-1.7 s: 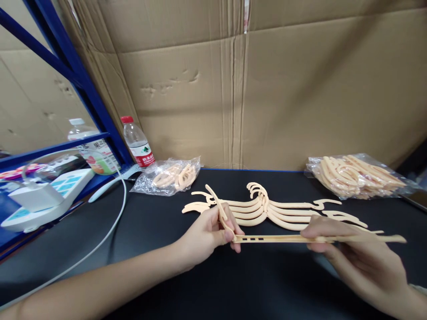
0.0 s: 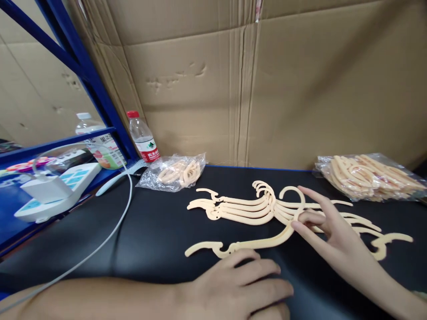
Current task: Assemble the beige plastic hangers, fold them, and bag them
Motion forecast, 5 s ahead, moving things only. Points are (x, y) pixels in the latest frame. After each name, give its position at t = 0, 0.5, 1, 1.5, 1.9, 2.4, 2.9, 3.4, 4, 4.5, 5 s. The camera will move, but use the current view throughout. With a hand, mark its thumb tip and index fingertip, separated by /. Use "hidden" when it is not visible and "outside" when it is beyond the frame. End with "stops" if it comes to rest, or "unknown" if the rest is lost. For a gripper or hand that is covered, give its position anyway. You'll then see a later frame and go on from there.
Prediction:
beige folding plastic hanger: (295, 222) (284, 223) (281, 218) (270, 195) (269, 191) (270, 190) (270, 190) (269, 190) (268, 188) stops
beige folding plastic hanger: (273, 212) (273, 212) (277, 210) (269, 190) (268, 186) (269, 185) (269, 185) (267, 186) (267, 183) stops
beige folding plastic hanger: (272, 206) (272, 206) (276, 204) (268, 186) (268, 182) (268, 181) (268, 181) (267, 182) (268, 180) (267, 180) (264, 179)
beige folding plastic hanger: (272, 201) (272, 201) (275, 200) (268, 183) (267, 179) (268, 178) (268, 178) (267, 179) (268, 177) (266, 177) (264, 177)
beige folding plastic hanger: (269, 196) (269, 196) (269, 196) (267, 180) (266, 177) (266, 176) (266, 176) (265, 177) (266, 175) (264, 175) (262, 175)
left hand: outside (279, 319)/(277, 254) (253, 254)/(255, 214) (252, 220)/(247, 192) (253, 214)/(247, 187) (246, 230)/(257, 216) (245, 229)/(256, 217) (246, 232)/(248, 204) (245, 231)/(245, 202) (245, 231)/(245, 202) (243, 229)/(252, 210)
right hand: (294, 219)/(296, 190) (289, 223)/(280, 207) (278, 232)/(279, 200) (268, 199)/(269, 180) (266, 194)/(267, 177) (271, 229)/(259, 220) (273, 230)/(260, 221) (279, 218)/(282, 188) unknown

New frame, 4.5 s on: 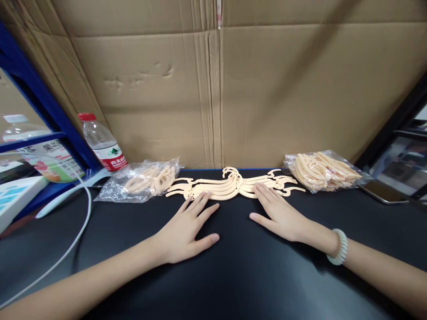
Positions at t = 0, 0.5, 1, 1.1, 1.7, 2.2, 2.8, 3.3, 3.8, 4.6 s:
beige folding plastic hanger: (239, 190) (238, 190) (238, 190) (238, 190) (238, 191) (240, 186) (252, 165) (235, 183) (232, 184) (226, 179)
left hand: (218, 237)/(219, 206) (215, 236)/(225, 214) (215, 235)/(226, 221) (215, 236)/(226, 221) (214, 234)/(225, 225) (213, 235)/(227, 224) (203, 203)/(200, 189) (209, 210)/(211, 200) (199, 198)/(201, 192) (199, 195)/(198, 189)
right hand: (249, 215)/(252, 188) (251, 214)/(245, 193) (259, 207)/(251, 200) (266, 199)/(259, 194) (262, 199)/(258, 197) (263, 193)/(263, 197) (274, 179)/(273, 179) (262, 197)/(258, 194) (272, 186)/(271, 187) (266, 186)/(264, 182)

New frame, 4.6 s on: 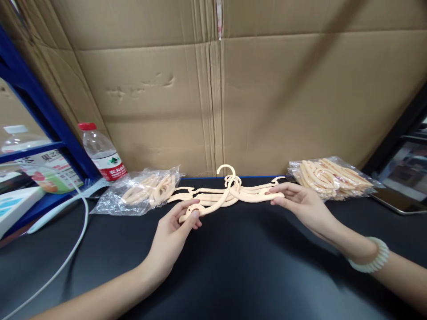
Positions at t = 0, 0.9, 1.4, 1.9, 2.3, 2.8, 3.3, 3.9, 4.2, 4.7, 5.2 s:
beige folding plastic hanger: (230, 190) (243, 258) (242, 267) (241, 270) (237, 269) (238, 268) (239, 261) (241, 247) stops
left hand: (201, 209)/(199, 201) (228, 237)/(222, 231) (234, 242)/(235, 236) (235, 243)/(235, 238) (235, 239)/(232, 225) (233, 294)/(242, 246) (241, 314)/(243, 243) (241, 285)/(245, 236) (238, 275)/(243, 234) (217, 236)/(222, 216) (213, 235)/(224, 220)
right hand: (273, 198)/(270, 193) (246, 246)/(243, 253) (243, 257)/(238, 269) (244, 253)/(258, 278) (243, 256)/(257, 274) (257, 258)/(250, 263) (258, 255)/(249, 258) (254, 243)/(244, 244) (255, 239)/(243, 238) (286, 192)/(278, 191) (272, 203)/(272, 203)

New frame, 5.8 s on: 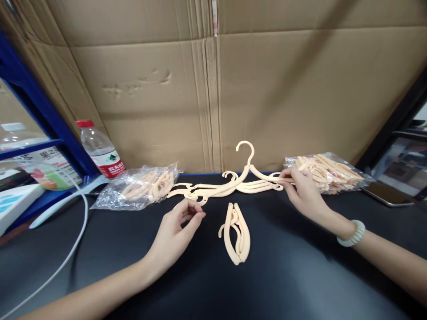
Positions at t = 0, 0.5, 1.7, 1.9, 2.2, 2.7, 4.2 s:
beige folding plastic hanger: (248, 167) (240, 179) (239, 188) (240, 198) (238, 196) (233, 184) (248, 250)
left hand: (203, 213)/(202, 215) (204, 213)/(194, 195) (207, 213)/(207, 200) (206, 212)/(206, 201) (204, 209)/(202, 202) (200, 205)/(195, 200) (226, 231)/(218, 239)
right hand: (280, 180)/(279, 181) (275, 187)/(275, 188) (286, 182)/(273, 180) (284, 184)/(269, 182) (276, 186)/(267, 185) (269, 191)/(267, 185) (251, 235)/(244, 237)

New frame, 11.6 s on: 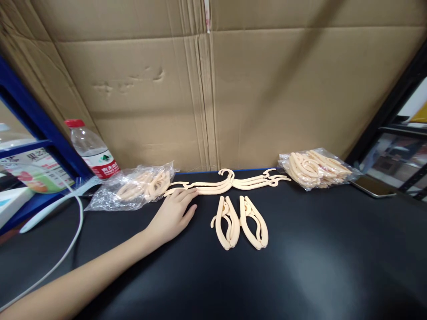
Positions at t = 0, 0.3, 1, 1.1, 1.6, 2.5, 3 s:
beige folding plastic hanger: (232, 185) (232, 185) (233, 184) (232, 181) (231, 176) (228, 188) (228, 188)
left hand: (196, 204)/(201, 194) (196, 204)/(201, 193) (202, 219)/(213, 211) (201, 218)/(211, 210) (191, 197)/(181, 178) (204, 212)/(207, 204) (202, 211)/(205, 204)

